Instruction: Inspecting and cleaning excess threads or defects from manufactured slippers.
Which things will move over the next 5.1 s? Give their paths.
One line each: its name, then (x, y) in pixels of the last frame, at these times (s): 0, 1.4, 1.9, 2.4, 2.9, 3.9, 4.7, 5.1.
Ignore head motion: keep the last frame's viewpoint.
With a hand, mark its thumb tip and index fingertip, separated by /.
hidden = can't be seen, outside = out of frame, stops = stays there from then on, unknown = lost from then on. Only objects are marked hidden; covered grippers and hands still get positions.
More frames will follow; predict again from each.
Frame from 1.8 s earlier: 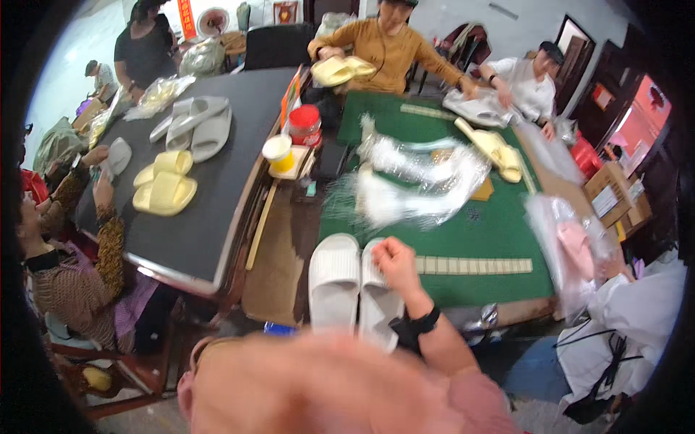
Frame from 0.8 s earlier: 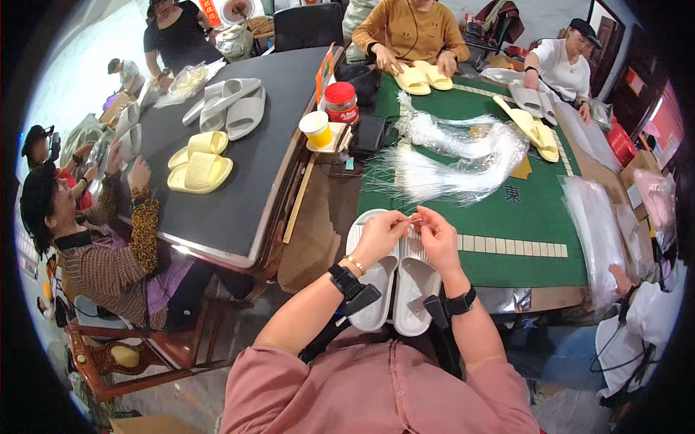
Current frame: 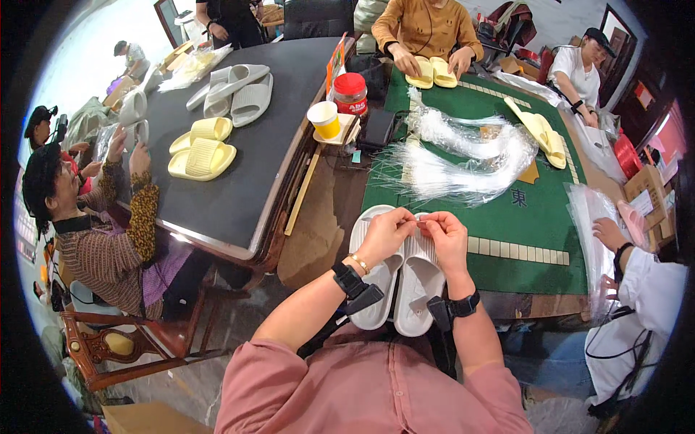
white slide slipper: (372, 277) (372, 277) (372, 277) (372, 277) (372, 277) (511, 231) (537, 211) (537, 211)
white slide slipper: (418, 282) (418, 282) (418, 282) (418, 282) (418, 282) (536, 256) (549, 248) (549, 248)
yellow slide slipper: (202, 161) (202, 161) (202, 161) (202, 161) (202, 161) (280, 202) (343, 241) (362, 253)
yellow slide slipper: (202, 133) (202, 133) (202, 133) (202, 133) (202, 133) (235, 181) (416, 253) (409, 262)
thin clear plastic tie: (419, 222) (420, 219) (421, 220) (422, 221) (448, 243) hidden hidden hidden
left hand: (412, 224)/(412, 224) (415, 225)/(415, 224) (415, 224)/(415, 227) (415, 225)/(416, 225) (284, 161)/(274, 143) (262, 207)/(268, 181) (327, 243)/(319, 217) (344, 262)/(333, 229)
right hand: (431, 221)/(425, 218) (428, 223)/(425, 221) (429, 223)/(426, 221) (425, 225)/(424, 224) (452, 244)/(450, 235) (531, 242)/(535, 250) (427, 273)/(441, 247) (430, 279)/(437, 258)

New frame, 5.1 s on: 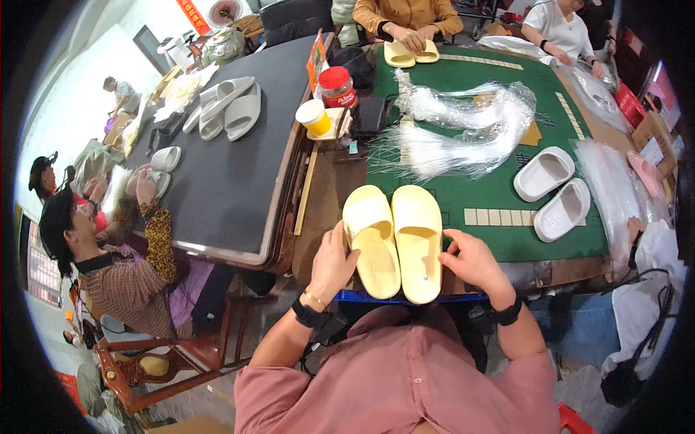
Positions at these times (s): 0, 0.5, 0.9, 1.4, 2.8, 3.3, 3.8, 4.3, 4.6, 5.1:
thin clear plastic tie: hidden hidden (467, 186) (445, 238) (402, 309) (402, 264) (401, 243) (387, 227) (393, 214) (348, 191)
left hand: (356, 252)/(340, 222) (376, 274)/(376, 263) (382, 275)/(382, 265) (391, 275)/(391, 264) (387, 298)/(377, 318) (383, 261)/(378, 285) (380, 236)/(379, 254) (340, 205)/(341, 221) (344, 192)/(344, 201) (348, 190)/(346, 193)
right hand: (442, 258)/(447, 235) (464, 192)/(468, 183) (470, 188)/(472, 189) (455, 234)/(456, 234) (429, 290)/(432, 286) (423, 260)/(424, 253) (423, 256)/(418, 239) (444, 237)/(438, 227) (447, 193)/(446, 187) (420, 259)/(422, 248)

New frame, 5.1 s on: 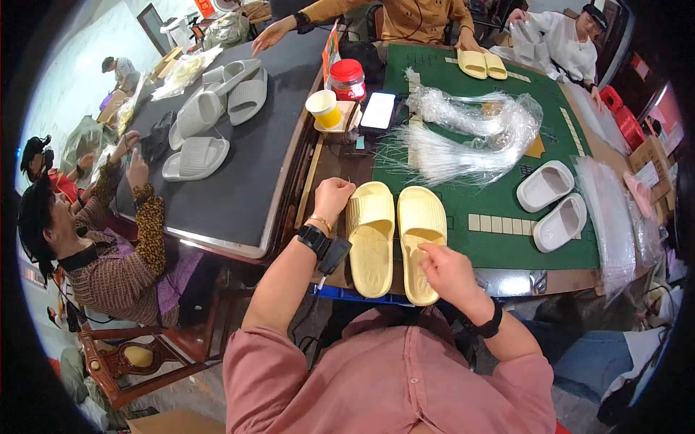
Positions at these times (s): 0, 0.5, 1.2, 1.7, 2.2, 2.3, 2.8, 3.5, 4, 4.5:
thin clear plastic tie: (351, 187) (397, 186) (419, 195) (429, 205) stops
left hand: (351, 186)/(348, 189) (395, 183)/(392, 181) (415, 194)/(415, 195) (428, 216)/(429, 215) (425, 208)/(424, 206) stops
right hand: (424, 261)/(426, 250) (418, 248)/(418, 235) (420, 254)/(418, 240) (434, 204)/(427, 200) (442, 201)/(434, 201) (442, 201)/(434, 202) (439, 204)/(431, 204) (438, 205)/(436, 206) stops

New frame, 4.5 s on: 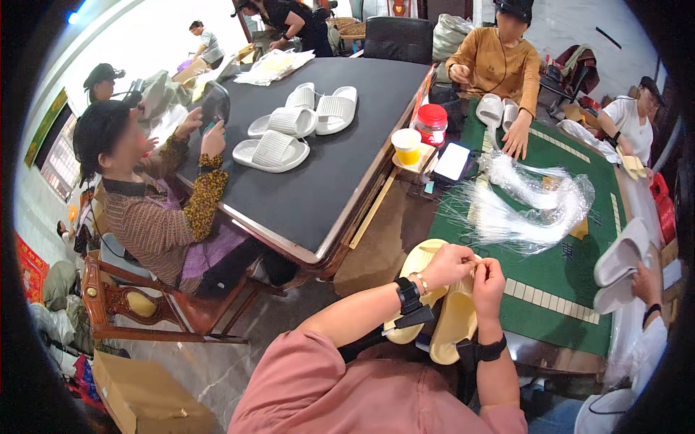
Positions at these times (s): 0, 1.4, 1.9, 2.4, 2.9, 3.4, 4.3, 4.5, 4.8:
yellow slide slipper: (413, 291) (413, 291) (413, 291) (413, 291) (415, 289) (550, 277) (582, 261) stops
yellow slide slipper: (454, 315) (454, 315) (454, 315) (454, 315) (460, 302) (575, 289) (593, 289) stops
light grey ribbed slipper: (270, 152) (270, 152) (270, 152) (270, 152) (270, 153) (355, 200) (423, 284) stops
light grey ribbed slipper: (285, 123) (285, 123) (285, 123) (285, 123) (285, 123) (319, 159) (466, 300) stops
left hand: (473, 263)/(472, 263) (474, 264)/(473, 265) (474, 264)/(471, 266) (445, 218)/(445, 198) (272, 161)/(258, 147) (337, 217)/(340, 210) (397, 299)/(400, 272) (399, 300)/(397, 272) (402, 296)/(401, 267)
right hand: (482, 265)/(481, 264) (483, 264)/(482, 268) (483, 265)/(482, 268) (503, 269)/(501, 267) (429, 303)/(444, 310) (569, 289)/(572, 294) (479, 308)/(495, 291) (484, 303)/(494, 288) (509, 271)/(516, 258)

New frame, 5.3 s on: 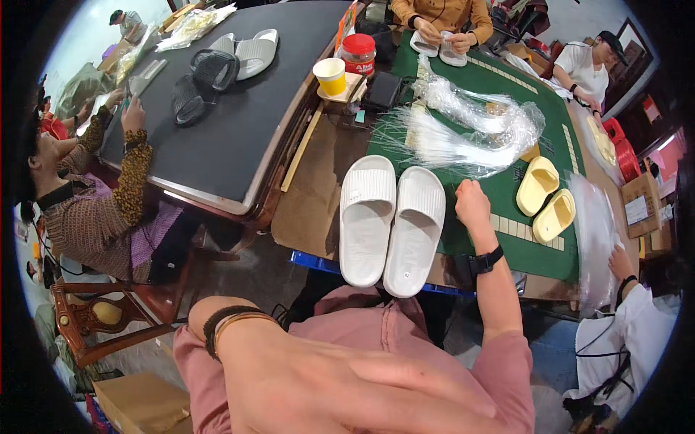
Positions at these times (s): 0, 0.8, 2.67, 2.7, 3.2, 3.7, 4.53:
thin clear plastic tie: (463, 180) (462, 210) (387, 253) (387, 246) (346, 168) hidden hidden
left hand: outside (411, 254)/(416, 228) (370, 241)/(360, 258) (370, 234)/(360, 251) (338, 172)/(336, 178) (352, 160)/(343, 167) (354, 161)/(354, 162)
right hand: (460, 192)/(462, 191) (467, 212)/(465, 216) (403, 266)/(410, 264) (402, 259)/(409, 258) (433, 226)/(435, 221) (430, 182)/(443, 186) (441, 182)/(442, 180)

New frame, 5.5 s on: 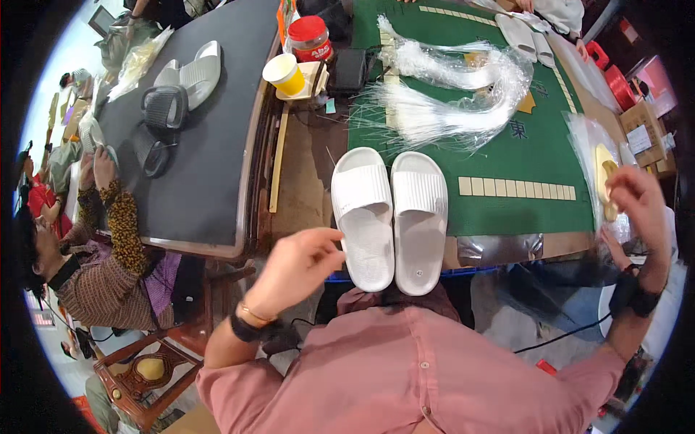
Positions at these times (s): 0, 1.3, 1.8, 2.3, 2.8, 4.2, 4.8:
light grey ribbed slipper: (419, 222) (419, 222) (419, 222) (419, 216) (410, 223) (415, 244) (415, 244)
thin clear plastic tie: (332, 158) (332, 158) (449, 186) (445, 177) (429, 187) (376, 169) (398, 180)
left hand: (339, 258)/(339, 237) (419, 233)/(409, 233) (405, 250)/(404, 246) (419, 219)/(407, 226) (402, 232)/(400, 236) (347, 169)/(344, 172) (390, 184)/(389, 177)
right hand: (614, 193)/(612, 187) (458, 180)/(457, 183) (452, 190)/(449, 188) (444, 182)/(444, 168) (439, 195)/(439, 192) (429, 157)/(430, 162) (406, 175)/(406, 169)

